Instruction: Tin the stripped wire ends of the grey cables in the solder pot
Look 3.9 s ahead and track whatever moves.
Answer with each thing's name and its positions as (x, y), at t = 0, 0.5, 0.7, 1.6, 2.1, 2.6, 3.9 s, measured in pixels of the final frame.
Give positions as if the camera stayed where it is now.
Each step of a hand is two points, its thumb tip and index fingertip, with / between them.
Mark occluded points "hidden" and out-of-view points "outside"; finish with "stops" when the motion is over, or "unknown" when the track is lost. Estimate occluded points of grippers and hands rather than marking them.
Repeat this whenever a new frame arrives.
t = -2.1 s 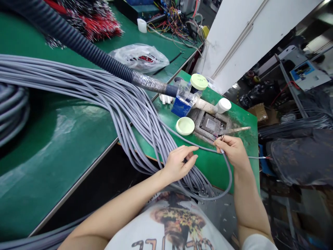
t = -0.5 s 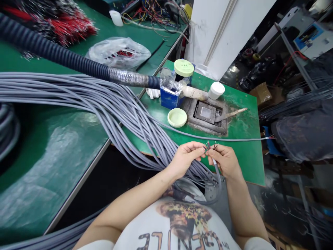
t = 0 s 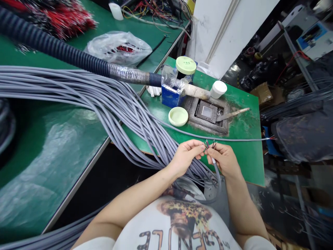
grey cable with stripped wire ends: (219, 179) (217, 176) (217, 174) (215, 172) (215, 172) (217, 149) (229, 142)
left hand: (206, 147)/(204, 148) (204, 146)/(203, 147) (204, 144)/(202, 146) (206, 145)/(205, 147) (201, 143)/(202, 142) (190, 150)/(193, 144) (189, 150)/(193, 146)
right hand: (207, 149)/(206, 154) (206, 149)/(204, 153) (204, 152)/(204, 148) (210, 147)/(209, 150) (206, 138)/(206, 142) (182, 114)/(187, 117) (212, 111)/(218, 113)

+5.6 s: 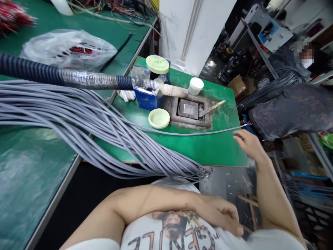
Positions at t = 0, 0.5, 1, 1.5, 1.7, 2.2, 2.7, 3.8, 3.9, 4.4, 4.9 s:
grey cable with stripped wire ends: (200, 134) (195, 131) (220, 158) (202, 155) (214, 169) (226, 170) (226, 176) stops
right hand: (235, 137)/(232, 135) (224, 131)/(226, 131) (228, 145)/(223, 143) (220, 169)/(208, 170) (212, 150)/(208, 143) (208, 145)/(206, 146) (212, 142)/(209, 144) (206, 140)/(204, 145) (206, 141)/(204, 145) (204, 141)/(203, 147) (202, 142)/(201, 147)

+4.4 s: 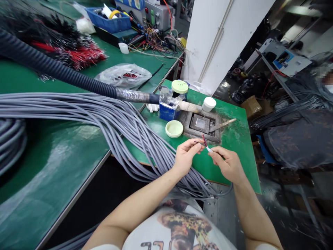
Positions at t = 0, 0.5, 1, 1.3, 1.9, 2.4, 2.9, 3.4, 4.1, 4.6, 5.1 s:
grey cable with stripped wire ends: (229, 190) (229, 190) (229, 191) (229, 191) (229, 191) (229, 192) (227, 188) (222, 184) (213, 183) (207, 173) (203, 160)
left hand: (201, 145)/(202, 142) (200, 145)/(201, 143) (199, 145)/(199, 145) (198, 145)/(199, 145) (199, 145)/(199, 144) (198, 146)/(199, 145) (203, 147)/(202, 146) (205, 146)/(205, 145) (190, 142)/(190, 147) (161, 138)/(165, 144) (163, 142)/(166, 146)
right hand: (211, 154)/(210, 159) (209, 154)/(208, 159) (208, 156)/(207, 159) (208, 156)/(207, 160) (208, 158)/(206, 161) (207, 158)/(208, 165) (208, 153)/(206, 147) (208, 147)/(205, 144) (192, 141)/(192, 145) (183, 127)/(186, 133) (175, 124)/(178, 125)

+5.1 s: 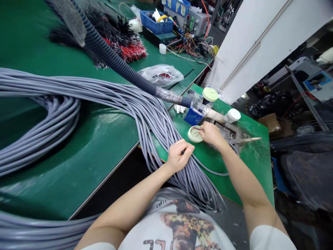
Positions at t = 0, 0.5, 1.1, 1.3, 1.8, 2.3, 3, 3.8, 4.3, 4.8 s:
grey cable with stripped wire ends: (221, 174) (233, 181) (232, 182) (232, 182) (227, 178) (221, 176) (233, 184) (233, 185) (235, 186) (233, 193)
left hand: (191, 148)/(193, 153) (192, 148)/(193, 152) (192, 149)/(192, 153) (192, 149)/(193, 153) (192, 148)/(193, 152) (192, 148)/(193, 153) (192, 148)/(192, 153) (199, 159)/(198, 161) (192, 242)/(205, 235) (198, 210)/(201, 198)
right hand: (199, 131)/(201, 132) (225, 132)/(226, 135) (228, 134)/(229, 137) (228, 133)/(229, 137) (212, 131)/(214, 136) (200, 130)/(201, 132) (228, 133)/(229, 136) (230, 133)/(235, 133) (235, 135)/(238, 137) (231, 142)/(233, 144)

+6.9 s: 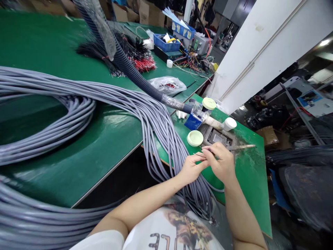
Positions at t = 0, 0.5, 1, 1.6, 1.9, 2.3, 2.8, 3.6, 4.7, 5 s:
grey cable with stripped wire ends: (220, 191) (222, 190) (219, 189) (235, 197) (253, 185) (254, 159) (244, 152) (259, 157) (261, 186) (227, 218)
left hand: (211, 163)/(212, 163) (208, 160)/(210, 162) (205, 157)/(206, 158) (197, 146)/(201, 151) (196, 149)/(201, 152) (198, 165)/(202, 163) (198, 164)/(201, 163) (198, 165)/(201, 163) (200, 164)/(203, 163) (206, 160)/(209, 171)
right hand: (205, 153)/(203, 151) (222, 145)/(218, 147) (212, 151)/(209, 153) (204, 167)/(198, 166) (219, 150)/(214, 144) (213, 127)/(210, 126) (202, 125)/(200, 127) (228, 127)/(226, 129) (231, 144)/(227, 139) (209, 183)/(204, 176)

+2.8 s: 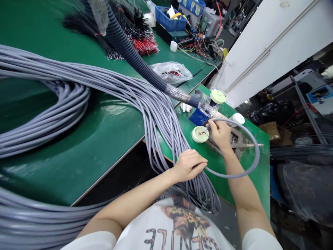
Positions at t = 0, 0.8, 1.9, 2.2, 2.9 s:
grey cable with stripped wire ends: (258, 156) (273, 161) (277, 197) (239, 231) (234, 228)
left hand: (205, 165)/(208, 164) (204, 166)/(209, 164) (207, 165)/(210, 165) (216, 164)/(217, 174) (218, 173)/(218, 178)
right hand: (211, 122)/(207, 124) (240, 125)/(236, 127) (243, 146)/(239, 140) (217, 186)/(214, 181) (215, 195)/(215, 190)

